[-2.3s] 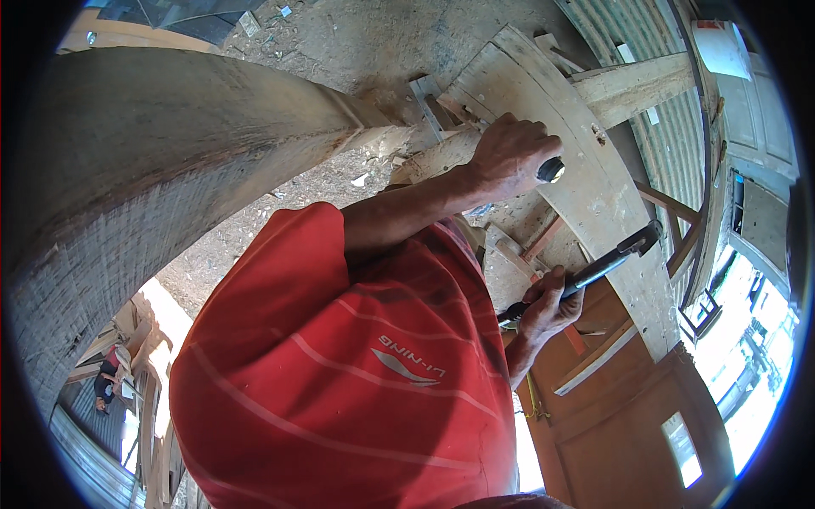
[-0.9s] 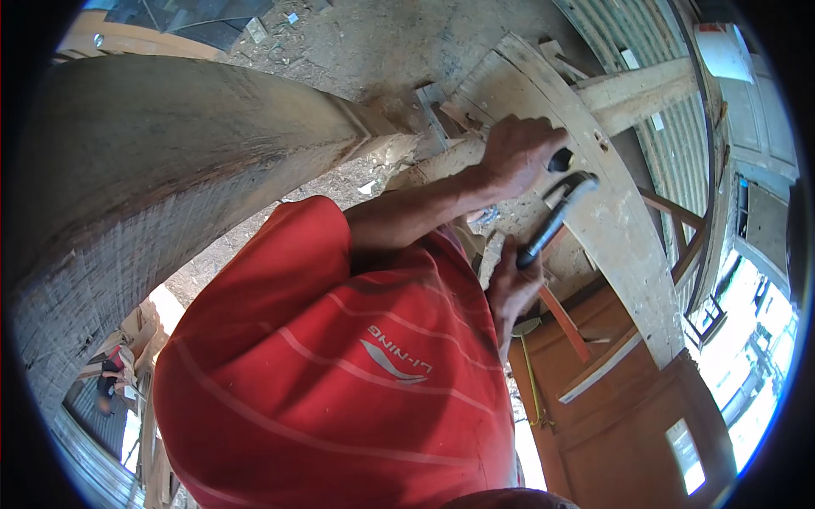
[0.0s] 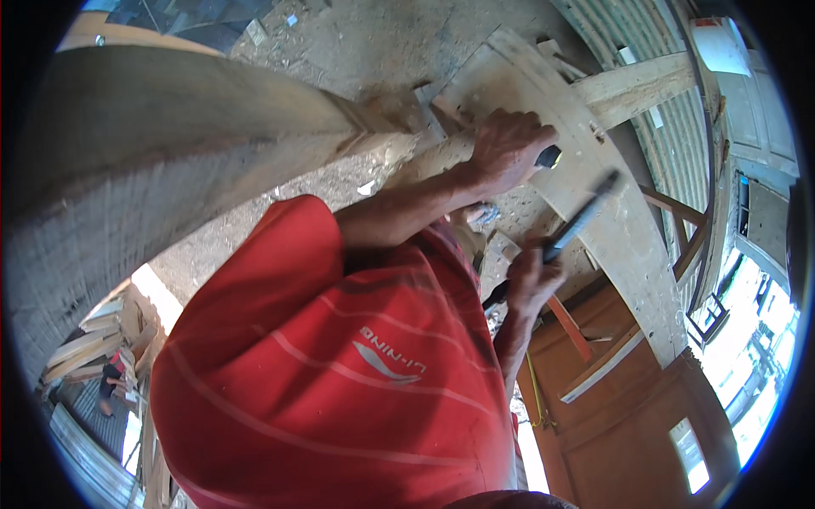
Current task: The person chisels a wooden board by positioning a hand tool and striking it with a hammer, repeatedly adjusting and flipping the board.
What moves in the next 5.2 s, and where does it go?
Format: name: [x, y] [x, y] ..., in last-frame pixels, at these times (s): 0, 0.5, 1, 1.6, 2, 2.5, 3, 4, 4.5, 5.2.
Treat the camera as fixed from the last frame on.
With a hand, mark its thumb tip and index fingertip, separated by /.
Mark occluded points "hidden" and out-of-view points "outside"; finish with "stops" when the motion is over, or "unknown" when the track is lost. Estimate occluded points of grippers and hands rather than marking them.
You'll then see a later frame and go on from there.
claw hammer with black grip: [560, 242] [577, 260] [591, 272] [563, 258] [562, 253] [559, 255] [559, 255] [558, 227] [739, 329] [653, 287]
chisel with black and yellow handle: [540, 154] [531, 156] [526, 148] [525, 155] [534, 157] [503, 184] [491, 199] [408, 75] [442, 71] [441, 97]
wide pale wooden board: [591, 191] [591, 191] [591, 191] [591, 191] [591, 191] [591, 191] [591, 191] [609, 217] [620, 220] [619, 202]
left hand: [541, 156]/[539, 142] [534, 151]/[535, 142] [531, 146]/[533, 134] [541, 164]/[534, 140] [538, 168]/[536, 144] [505, 183]/[510, 175] [491, 200]/[504, 194] [443, 74]/[428, 72] [480, 92]/[451, 62] [479, 89]/[442, 66]
right hand: [540, 234]/[535, 245] [565, 240]/[556, 252] [570, 246]/[556, 254] [549, 245]/[543, 257] [546, 245]/[542, 258] [542, 245]/[539, 256] [544, 246]/[540, 258] [544, 246]/[545, 252] [713, 397]/[709, 350] [643, 289]/[634, 290]

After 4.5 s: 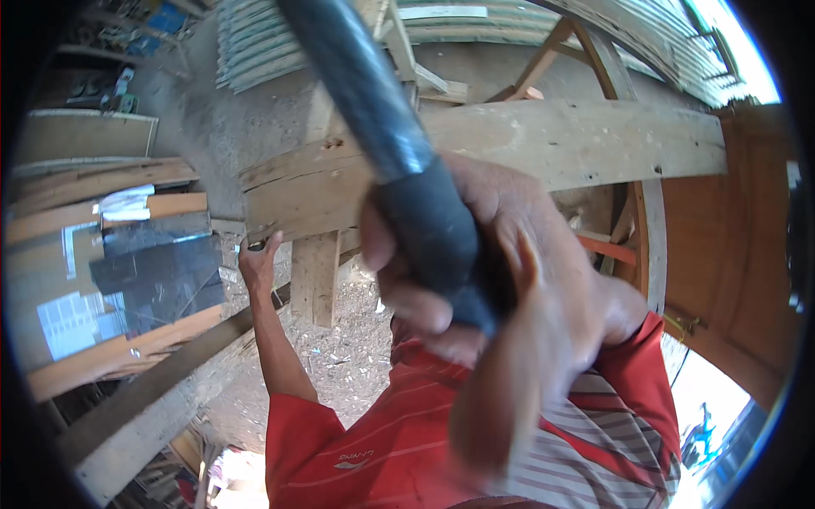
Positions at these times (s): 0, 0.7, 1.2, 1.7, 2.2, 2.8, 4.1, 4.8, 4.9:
claw hammer with black grip: [395, 153] [510, 187] [499, 210] [367, 367] [405, 203] [368, 192] [394, 179] [420, 199] [417, 215]
chisel with black and yellow handle: [256, 246] [267, 260] [260, 258] [243, 244] [325, 213] [309, 194] [309, 192] [326, 204] [315, 219]
wide pale wooden board: [490, 146] [456, 147] [436, 148] stops
left hand: [280, 232]/[262, 229] [271, 236]/[252, 244] [265, 236]/[256, 249] [241, 227]/[231, 224] [338, 209]/[318, 198] [323, 187]/[296, 183] [317, 186]/[295, 189] [324, 204]/[310, 197] [316, 210]/[298, 206]
right hand: [487, 369]/[392, 277] [487, 212]/[508, 211] [487, 236]/[494, 218] unknown

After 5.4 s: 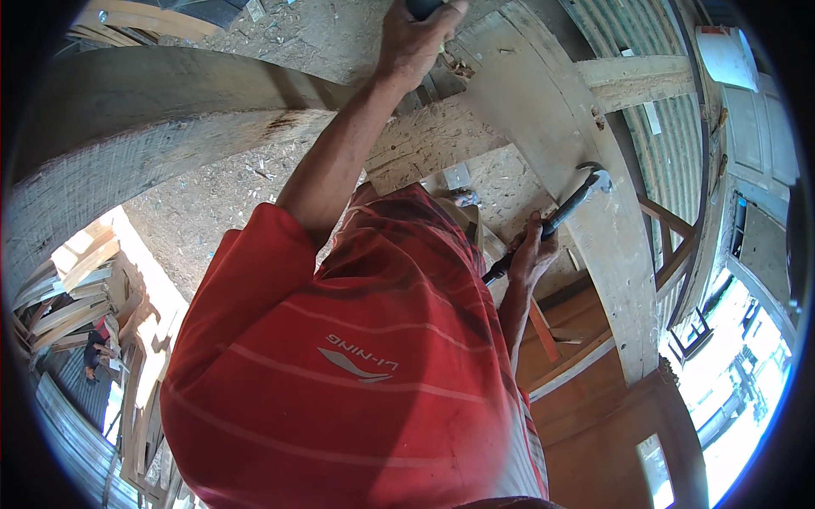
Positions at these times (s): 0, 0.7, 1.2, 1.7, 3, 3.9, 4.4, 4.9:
claw hammer with black grip: [551, 223] [553, 227] [554, 224] [545, 184] [775, 220] [694, 145] [630, 143] [573, 137]
chisel with black and yellow handle: [429, 18] [438, 23] [451, 7] [473, 13] [490, 38] [497, 44] stops
left hand: [469, 8]/[448, 9] outside/[456, 7] [481, 1]/[469, 10] [510, 20]/[497, 29] [518, 70]/[507, 58] [518, 71]/[516, 59] [521, 68]/[510, 57] [514, 78]/[514, 60]
right hand: [540, 213]/[532, 228] [539, 214]/[531, 229] [541, 211]/[532, 227] [526, 178]/[526, 199] [740, 165]/[692, 155] [657, 143]/[641, 153] [600, 139]/[604, 154] [548, 141]/[557, 155]

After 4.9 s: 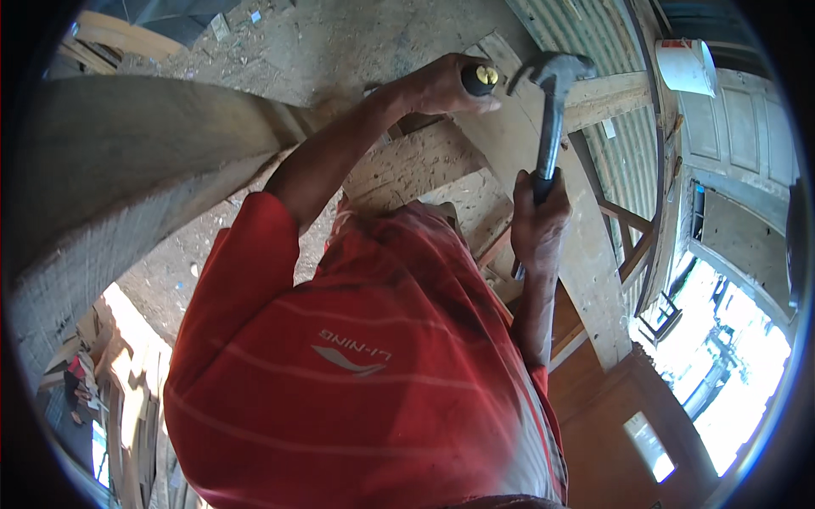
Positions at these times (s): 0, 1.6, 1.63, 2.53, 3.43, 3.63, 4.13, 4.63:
claw hammer with black grip: [545, 165] [552, 194] [551, 195] [547, 190] [548, 200] [551, 203] [515, 225] [513, 239]
chisel with black and yellow handle: [475, 81] [412, 61] [417, 68] [413, 58] [416, 69] [437, 53] [424, 56] [423, 59]
wide pale wooden board: [567, 216] [567, 216] [567, 216] [560, 207] [555, 202] [563, 209] [557, 215] [555, 209]
left hand: [492, 112]/[491, 93] [407, 22]/[409, 31] [408, 26]/[410, 35] [441, 69]/[414, 56] [451, 91]/[417, 59] [467, 92]/[436, 51] [448, 84]/[415, 60] [450, 82]/[421, 49]
right hand: [523, 170]/[531, 182] [546, 182]/[536, 196] [545, 183]/[535, 196] [542, 178]/[532, 190] [542, 188]/[530, 202] [543, 192]/[532, 204] [510, 222]/[504, 234] [506, 237]/[503, 247]

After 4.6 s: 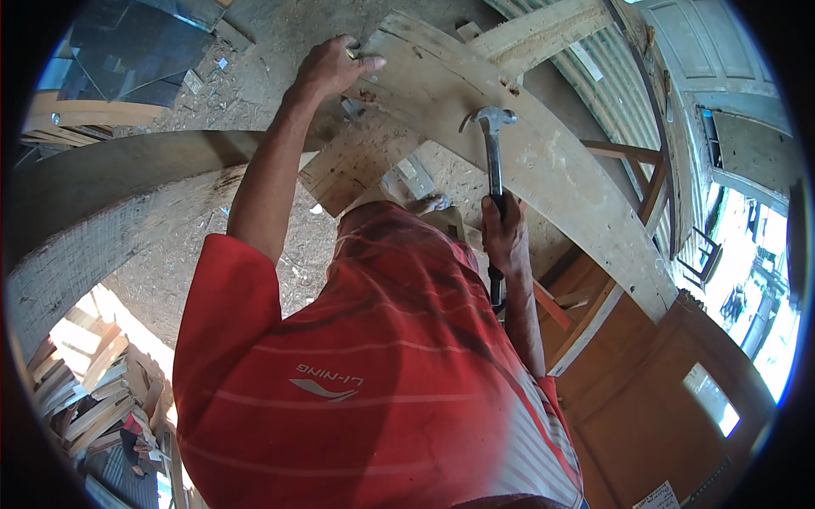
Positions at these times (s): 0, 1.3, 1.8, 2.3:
claw hammer with black grip: [497, 200] [506, 224] [513, 207] [538, 163]
chisel with black and yellow handle: [352, 53] [302, 87] outside outside
left hand: [382, 65]/[350, 45] [345, 70]/[313, 61] outside outside
right hand: [486, 199]/[490, 212] [503, 230]/[507, 237] [504, 209]/[508, 221] [528, 165]/[536, 172]

